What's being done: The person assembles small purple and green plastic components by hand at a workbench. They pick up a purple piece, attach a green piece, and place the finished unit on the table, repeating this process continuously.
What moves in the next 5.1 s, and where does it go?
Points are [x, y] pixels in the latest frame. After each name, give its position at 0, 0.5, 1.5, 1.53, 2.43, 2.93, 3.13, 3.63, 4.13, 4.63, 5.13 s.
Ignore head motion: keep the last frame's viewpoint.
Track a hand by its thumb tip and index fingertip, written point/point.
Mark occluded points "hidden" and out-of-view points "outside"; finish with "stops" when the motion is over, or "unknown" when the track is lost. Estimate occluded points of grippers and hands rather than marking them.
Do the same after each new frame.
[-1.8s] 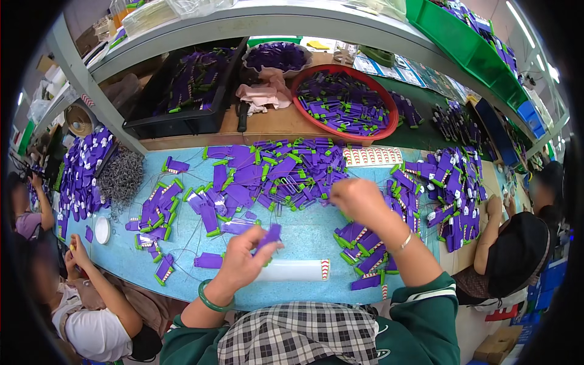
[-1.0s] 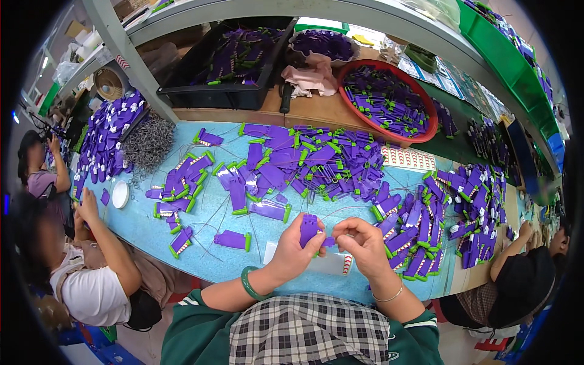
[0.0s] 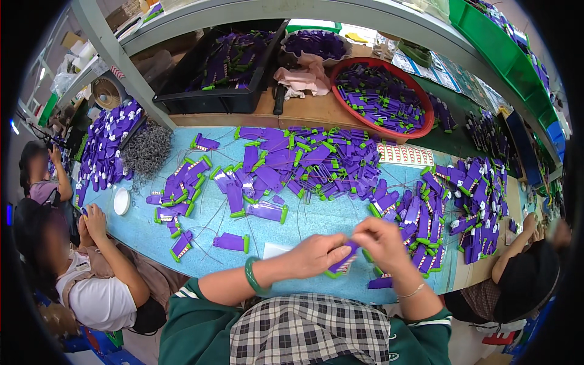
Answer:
purple wing piece with green tip: [343, 259] [370, 208] stops
purple wing piece with green tip: hidden hidden [324, 246] [321, 242] [316, 232] [322, 228] [322, 227] [324, 231] [325, 232] [328, 238] [336, 256]
white sticker backing strip: [277, 251] [277, 251] [328, 263] [330, 265] [277, 256] stops
red and white chevron sticker: [346, 264] [346, 264] [348, 268] [353, 269] [337, 235] [337, 233] [336, 234] [337, 237] [337, 240] [340, 243] [327, 260]
left hand: [346, 246]/[342, 246] [322, 153]/[315, 146] [326, 254]/[327, 249] [326, 253]/[328, 249] [332, 243]/[331, 243] [325, 238]/[331, 221] [325, 240]/[333, 222] [331, 250]/[337, 229] [329, 247]/[337, 231] [336, 252]/[340, 239] [338, 251]/[335, 272]
right hand: [357, 235]/[360, 234] [353, 258]/[355, 251] [352, 258]/[355, 251] [354, 257]/[357, 250] [349, 236]/[354, 226] [334, 242]/[339, 240] [333, 242]/[337, 240] [333, 245]/[339, 242] [334, 247]/[340, 246] [338, 246]/[347, 247] [325, 259]/[322, 247]

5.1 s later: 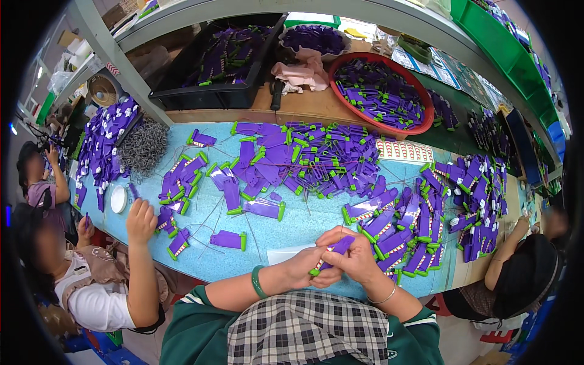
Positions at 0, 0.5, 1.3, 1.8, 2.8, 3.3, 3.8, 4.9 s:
purple wing piece with green tip: [334, 254] [324, 249] [334, 257] [366, 223] [342, 229] [333, 255] [314, 249] [294, 225]
red and white chevron sticker: [325, 258] [334, 247] [341, 251] [375, 224] [353, 226] [338, 251] [325, 253] [303, 229]
small purple insert with green tip: hidden hidden hidden hidden [323, 232] [320, 247] hidden hidden
left hand: [336, 249]/[333, 271] [319, 251]/[320, 254] [322, 255]/[325, 255] [330, 199]/[332, 192] [321, 237]/[322, 226] [316, 252]/[320, 244] [320, 258]/[321, 250] [299, 224]/[304, 221]
right hand: [323, 257]/[320, 245] [335, 238]/[331, 239] [345, 268]/[342, 272] [366, 234]/[368, 219] [345, 241]/[348, 226] [346, 260]/[338, 251] [339, 246]/[344, 238] [365, 190]/[364, 185]

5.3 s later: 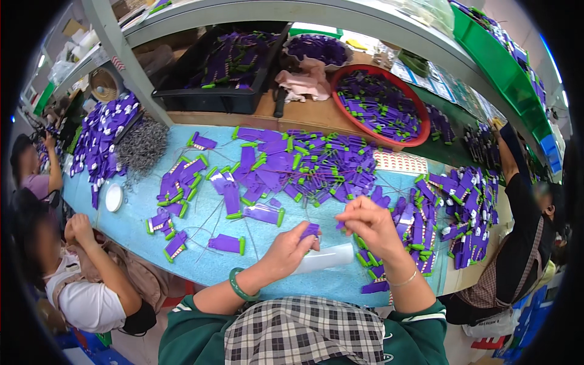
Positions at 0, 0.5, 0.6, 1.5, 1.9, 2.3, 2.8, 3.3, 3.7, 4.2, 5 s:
purple wing piece with green tip: [309, 233] [320, 247] [320, 254] [337, 250] [421, 216] hidden hidden hidden hidden hidden hidden
purple wing piece with green tip: [226, 244] [226, 244] [226, 244] [226, 244] [226, 244] [261, 230] [204, 236] [248, 209] [210, 202] [307, 229] [288, 252]
white sticker backing strip: [321, 259] [321, 259] [321, 259] [321, 259] [321, 259] [326, 252] [371, 347] hidden hidden hidden hidden
sheet of red-striped stickers: [401, 162] [401, 162] [401, 162] [401, 162] [401, 162] [401, 162] [401, 162] [401, 162] [390, 162] [347, 242] [336, 262]
small purple plastic cap: [340, 224] [328, 242] hidden hidden hidden hidden hidden hidden hidden hidden hidden
left hand: [313, 237]/[317, 234] [325, 253]/[322, 247] [324, 259]/[321, 255] [331, 253]/[331, 234] [258, 220]/[266, 208] [251, 232]/[256, 210] [213, 245]/[215, 235] [248, 216]/[254, 208] [211, 198]/[220, 194] [316, 232]/[324, 232] [303, 255]/[302, 254]
right hand: [344, 226]/[338, 219] [328, 245]/[333, 238] [326, 248]/[331, 244] [344, 248]/[352, 219] [421, 220]/[429, 201] [344, 262]/[342, 252] [367, 354]/[364, 352] [421, 277]/[414, 266] [399, 168]/[400, 168] [368, 258]/[367, 253] [309, 257]/[317, 255]

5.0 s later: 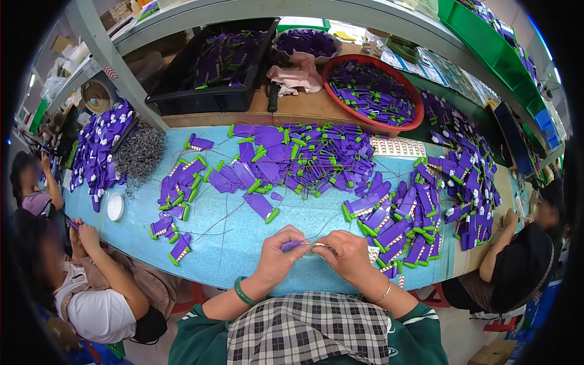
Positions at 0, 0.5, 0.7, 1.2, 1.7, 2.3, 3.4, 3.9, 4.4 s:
purple wing piece with green tip: [293, 245] [278, 242] [291, 246] [282, 244] [294, 241] [300, 232] [303, 236] [305, 247] [314, 248]
sheet of red-striped stickers: [342, 251] [333, 243] [342, 257] [335, 260] [365, 257] stops
red and white chevron sticker: hidden hidden hidden hidden [316, 243] [317, 236] [318, 241] [314, 252] [325, 253]
left hand: [309, 247]/[307, 246] [294, 243]/[293, 241] [304, 247]/[307, 248] [294, 248]/[298, 246] [310, 247]/[310, 246] [304, 243]/[310, 223] [315, 251]/[319, 235] [304, 240]/[318, 251] [316, 253]/[312, 253]
right hand: [315, 249]/[323, 245] [386, 248]/[391, 244] [314, 251]/[318, 240] [306, 263]/[310, 260] [322, 235]/[323, 223] [314, 245]/[319, 242] [314, 245]/[321, 245] [305, 257]/[311, 233] [331, 229]/[313, 220]

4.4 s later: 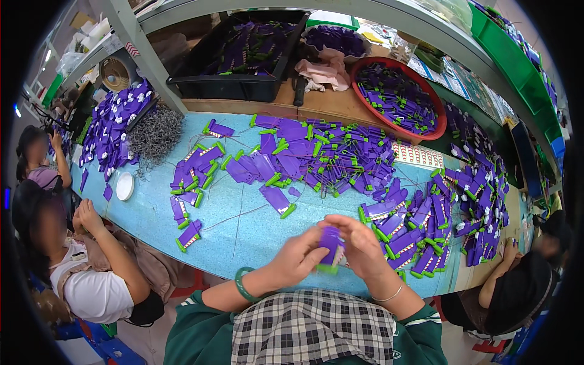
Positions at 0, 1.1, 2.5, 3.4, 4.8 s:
purple wing piece with green tip: [329, 248] [329, 254] [340, 257] [281, 210] [336, 264]
red and white chevron sticker: [339, 254] [338, 249] [342, 252] [294, 216] [340, 266]
left hand: [328, 253]/[325, 253] [321, 256]/[323, 254] [327, 254]/[332, 244] [290, 209]/[291, 202] [340, 258]/[338, 249]
right hand: [347, 231]/[330, 220] [348, 268]/[347, 277] [344, 261]/[333, 248] [373, 186]/[374, 181] [345, 251]/[352, 246]

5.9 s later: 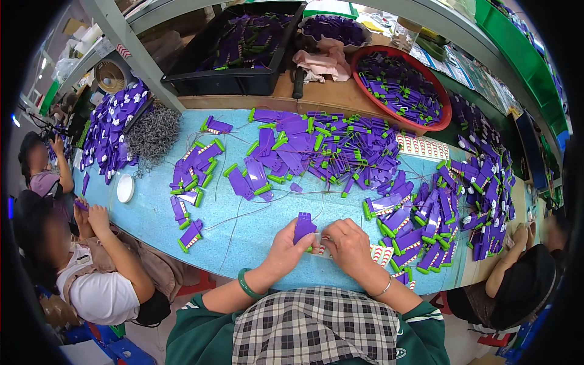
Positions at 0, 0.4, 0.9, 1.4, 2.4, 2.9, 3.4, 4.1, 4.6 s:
purple wing piece with green tip: [304, 231] [304, 228] [303, 226] [296, 221] [319, 222] [323, 221] [322, 225] [326, 228] [328, 231]
red and white chevron sticker: hidden hidden hidden [332, 246] [340, 230] [336, 227] [337, 230] [339, 230] [342, 236]
left hand: [312, 237]/[314, 225] [308, 233]/[312, 227] [307, 232]/[311, 225] [305, 228]/[310, 220] [324, 231]/[329, 217] [324, 234]/[333, 214] [334, 242]/[338, 226] [338, 248]/[339, 232] [337, 244]/[340, 232]
right hand: [326, 242]/[326, 233] [325, 241]/[326, 230] [325, 243]/[327, 239] [337, 241]/[339, 234] [338, 237]/[342, 232] [332, 237]/[337, 235] [332, 239]/[339, 239] [334, 239]/[341, 234] [338, 239]/[349, 239]

